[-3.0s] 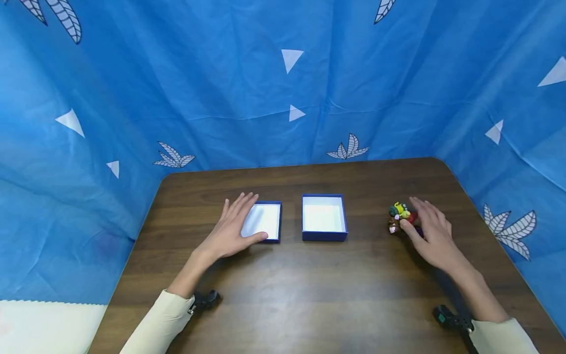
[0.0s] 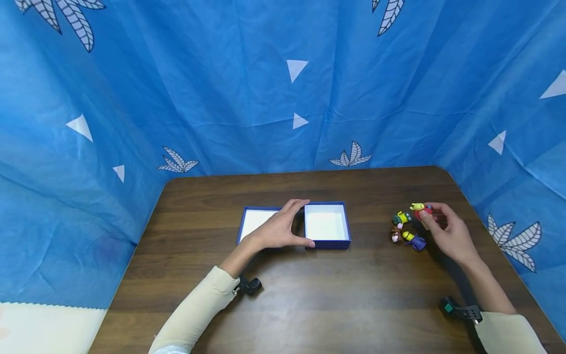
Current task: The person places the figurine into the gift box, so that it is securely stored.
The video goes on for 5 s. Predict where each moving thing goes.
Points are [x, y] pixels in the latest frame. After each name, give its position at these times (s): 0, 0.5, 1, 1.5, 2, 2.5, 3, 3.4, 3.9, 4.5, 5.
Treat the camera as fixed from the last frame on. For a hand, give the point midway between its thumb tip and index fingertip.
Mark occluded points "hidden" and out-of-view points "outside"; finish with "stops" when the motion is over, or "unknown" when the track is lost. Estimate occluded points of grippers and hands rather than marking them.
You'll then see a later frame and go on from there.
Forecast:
red-topped ice cream cone figurine: [424, 213] [419, 212] [408, 212] [401, 213] [397, 215] [398, 213] [397, 207] [395, 208] [390, 209] [381, 210] [370, 211]
right hand: [428, 211] [424, 209] [413, 211] [406, 211] [402, 215] [402, 215] [401, 213] [399, 212] [395, 213] [383, 213] [372, 214]

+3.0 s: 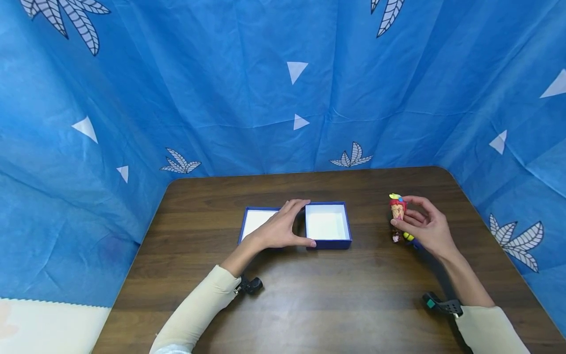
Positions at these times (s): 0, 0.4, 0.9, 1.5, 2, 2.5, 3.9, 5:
red-topped ice cream cone figurine: [397, 206] [395, 208] [391, 209] [381, 209] [371, 211] [362, 210] [334, 215] [317, 221]
right hand: [401, 212] [400, 212] [396, 212] [384, 213] [373, 214] [364, 213] [335, 220] [318, 225]

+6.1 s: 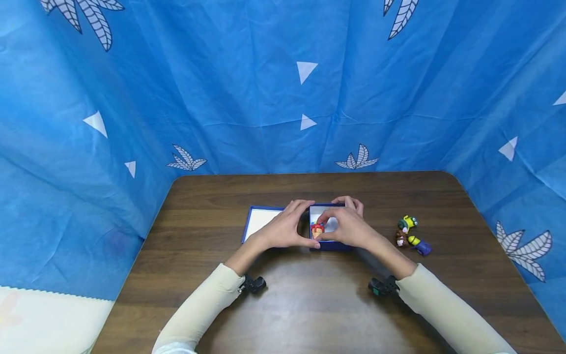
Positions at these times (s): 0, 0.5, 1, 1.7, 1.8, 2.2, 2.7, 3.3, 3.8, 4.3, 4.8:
right hand: [318, 234] [319, 236] [323, 224] [345, 221] [347, 221] [365, 225] [387, 231] [410, 239] [420, 241] [419, 246] [418, 246]

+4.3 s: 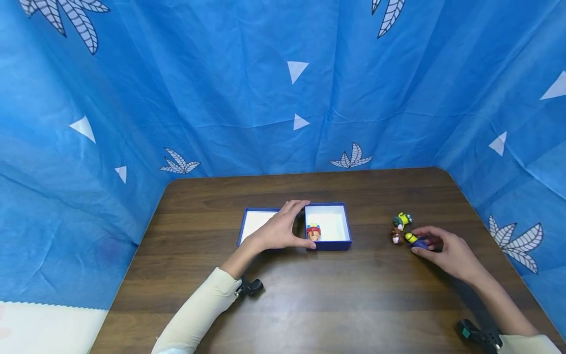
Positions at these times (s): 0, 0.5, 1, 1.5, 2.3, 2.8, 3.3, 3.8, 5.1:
blue and yellow figurine: [417, 242] [416, 242] [416, 241] [419, 234] [415, 228] [411, 226] [411, 225] [408, 222] [399, 224]
right hand: [415, 243] [413, 243] [414, 242] [417, 235] [413, 228] [411, 224] [408, 227] [409, 225] [401, 226]

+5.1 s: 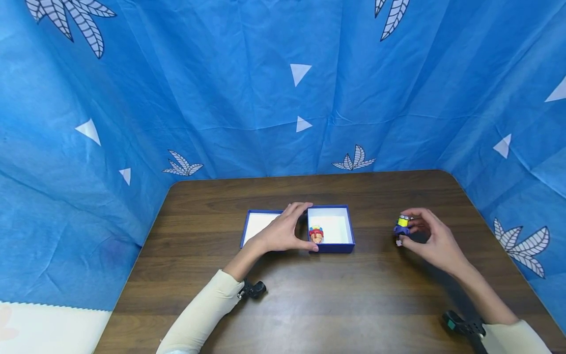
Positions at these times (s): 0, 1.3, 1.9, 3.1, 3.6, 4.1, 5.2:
blue and yellow figurine: [402, 226] [369, 219] [354, 218] [333, 228] [333, 234] [329, 235] [329, 237]
right hand: [405, 229] [371, 221] [356, 218] [335, 230] [335, 236] [332, 238] [334, 230]

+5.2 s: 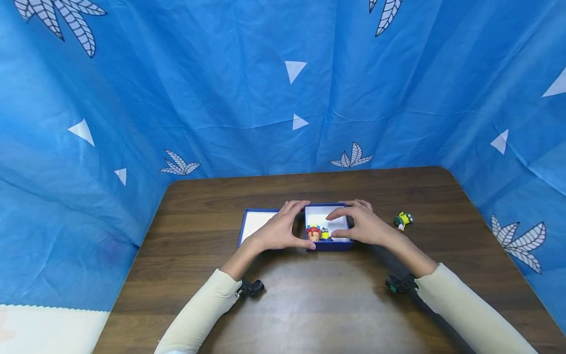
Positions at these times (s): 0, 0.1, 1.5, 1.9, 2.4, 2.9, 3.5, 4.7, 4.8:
brown and white figurine: [400, 229] [400, 229] [400, 229] [398, 235] [397, 234] [399, 231] [394, 220] [382, 221] [380, 221]
right hand: [331, 228] [334, 226] [397, 236] [399, 237] [396, 237] [398, 234] [393, 223] [384, 225] [383, 225]

